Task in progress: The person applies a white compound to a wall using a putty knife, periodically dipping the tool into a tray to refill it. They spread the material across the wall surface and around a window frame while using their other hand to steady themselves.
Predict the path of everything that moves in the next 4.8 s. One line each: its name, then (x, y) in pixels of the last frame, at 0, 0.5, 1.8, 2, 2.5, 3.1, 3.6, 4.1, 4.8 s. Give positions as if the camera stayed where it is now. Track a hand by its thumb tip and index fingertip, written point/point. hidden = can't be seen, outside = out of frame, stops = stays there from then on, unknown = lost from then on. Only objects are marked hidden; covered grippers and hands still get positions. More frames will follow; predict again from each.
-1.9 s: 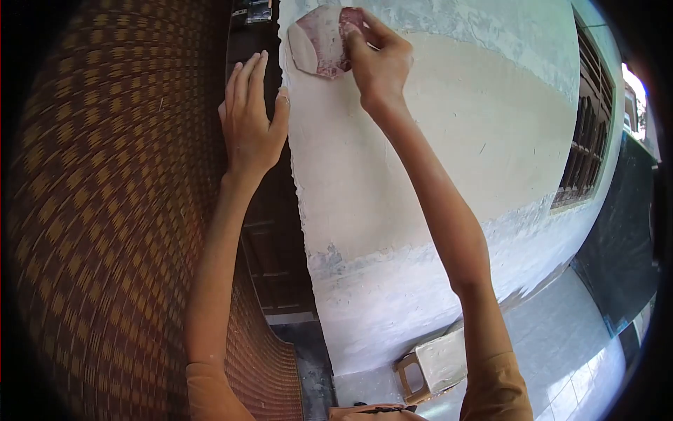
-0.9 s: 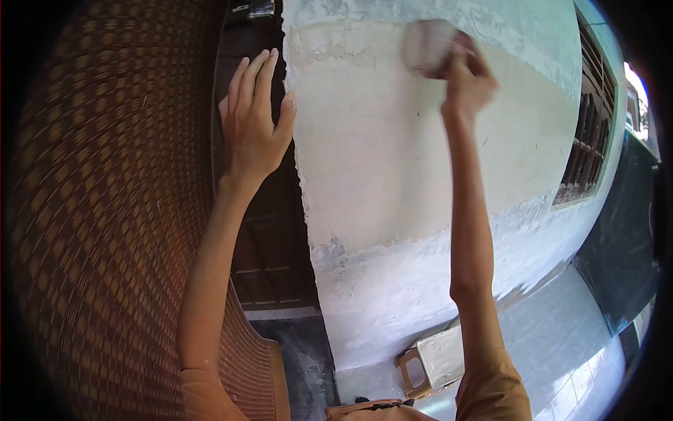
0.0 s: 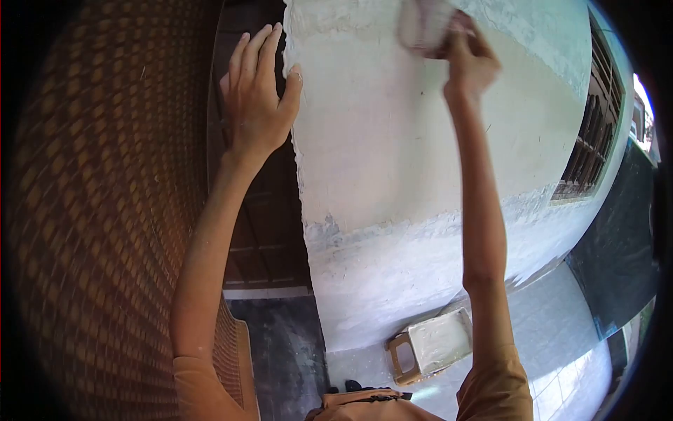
reddish flat putty scraper: (431, 25) (473, 191) (429, 366) (427, 367) (427, 367) (435, 356) (459, 327) (499, 265) (475, 117)
left hand: (295, 69)/(279, 29) (386, 202)/(364, 167) (415, 373)/(417, 375) (415, 374)/(418, 374) (415, 374)/(418, 374) (414, 374)/(415, 375) (410, 356)/(407, 356) (433, 287)/(420, 278) (308, 111)/(275, 74)
right hand: (455, 25)/(460, 16) (497, 185)/(496, 168) (433, 365)/(429, 364) (433, 367)/(429, 365) (434, 364)/(429, 362) (437, 352)/(432, 350) (462, 328)/(459, 320) (500, 274)/(498, 260) (491, 139)/(485, 121)

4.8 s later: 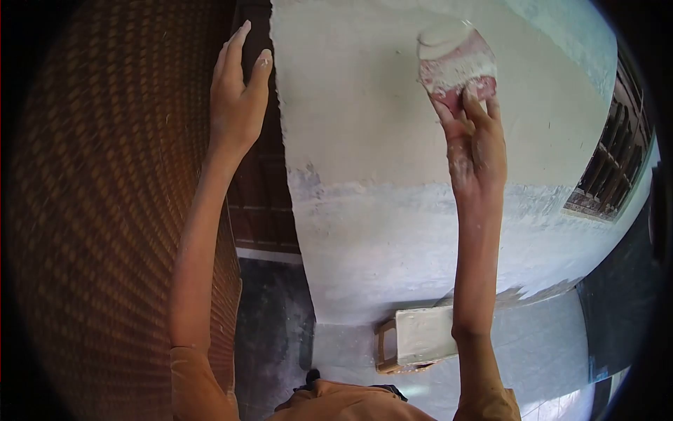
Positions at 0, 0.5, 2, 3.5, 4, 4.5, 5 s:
reddish flat putty scraper: (456, 67) (308, 5) outside (346, 17) (398, 0) outside (324, 31)
left hand: (267, 54)/(248, 27) (266, 44)/(251, 15) (260, 42)/(249, 16) (263, 43)/(252, 18) (262, 38)/(248, 11) (267, 32)/(255, 6) (258, 40)/(246, 17)
right hand: (470, 88)/(473, 76) (326, 34)/(302, 12) outside (369, 9)/(382, 0) outside outside (349, 25)/(363, 13)

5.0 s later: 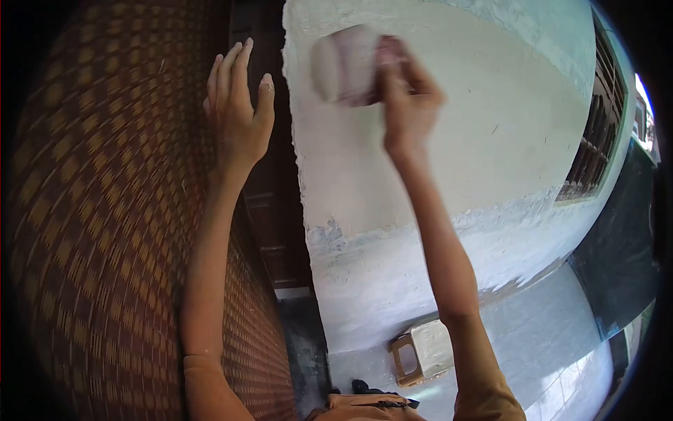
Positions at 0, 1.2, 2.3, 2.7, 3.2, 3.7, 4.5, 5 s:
reddish flat putty scraper: (352, 66) (348, 6) (448, 25) (453, 40) (451, 49) (431, 37) (491, 200) (462, 331)
right hand: (388, 62)/(397, 46) outside (464, 22)/(466, 10) (478, 41)/(481, 29) (475, 47)/(477, 38) (462, 38)/(464, 27) (511, 193)/(508, 181) (468, 327)/(465, 323)

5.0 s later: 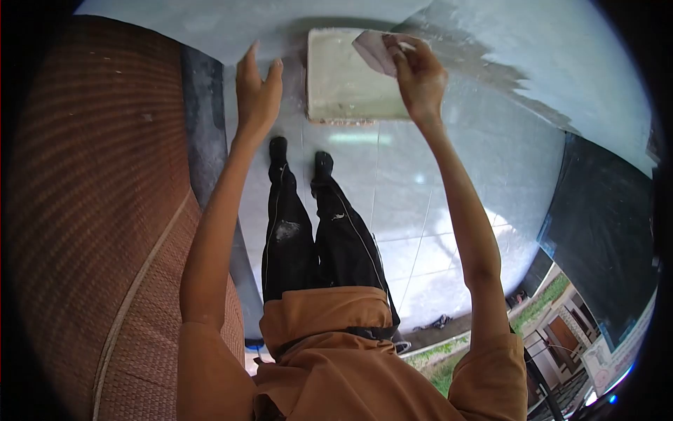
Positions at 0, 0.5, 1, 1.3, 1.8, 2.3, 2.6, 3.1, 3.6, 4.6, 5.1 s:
reddish flat putty scraper: (379, 52) (338, 101) (320, 114) (321, 115) (345, 94) (415, 49) outside hidden hidden hidden hidden
left hand: (277, 61)/(255, 42) (305, 116)/(300, 119) (307, 117)/(310, 119) (307, 118)/(311, 119) (301, 119)/(300, 119) (282, 56)/(286, 53) outside unknown
right hand: (396, 51)/(392, 39) (345, 98)/(341, 92) (329, 113)/(322, 107) (332, 112)/(324, 107) (348, 86)/(342, 81) (421, 57)/(427, 41) (541, 19)/(538, 5) unknown

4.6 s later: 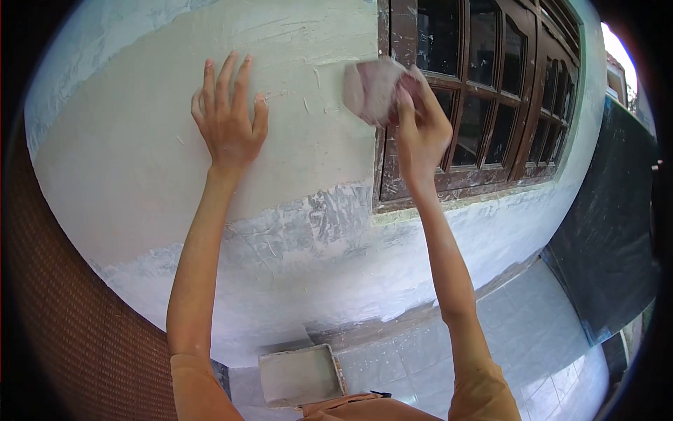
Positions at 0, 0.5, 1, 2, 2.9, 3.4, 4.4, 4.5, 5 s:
reddish flat putty scraper: (376, 91) (345, 68) (395, 72) (356, 102) (416, 70) (384, 72) (401, 112) (397, 108) (348, 98)
left hand: (257, 97)/(253, 58) (260, 97)/(254, 60) (265, 98)/(262, 62) (269, 99)/(265, 61) (269, 97)/(265, 61) (269, 100)/(266, 63) (268, 99)/(261, 63) (272, 99)/(265, 64) (271, 99)/(266, 62)
right hand: (405, 96)/(412, 72) (372, 65)/(380, 47) (418, 70)/(426, 54) (385, 99)/(394, 81) (439, 71)/(444, 56) (413, 72)/(422, 56) (424, 113)/(434, 96) (422, 112)/(433, 95) (380, 95)/(391, 75)

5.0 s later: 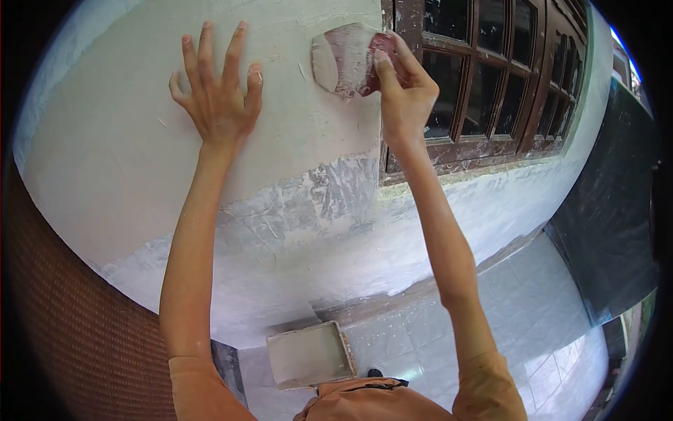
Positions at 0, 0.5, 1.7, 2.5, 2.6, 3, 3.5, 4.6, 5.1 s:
reddish flat putty scraper: (349, 61) (395, 30) (431, 45) (414, 41) (357, 35) (356, 47) (333, 69) (379, 43) (337, 69)
right hand: (386, 57)/(398, 36) (421, 32)/(431, 16) (454, 48)/(459, 32) (439, 42)/(444, 27) (390, 30)/(398, 12) (392, 41)/(400, 23) (373, 62)/(381, 43) (409, 41)/(418, 24) (374, 62)/(383, 41)

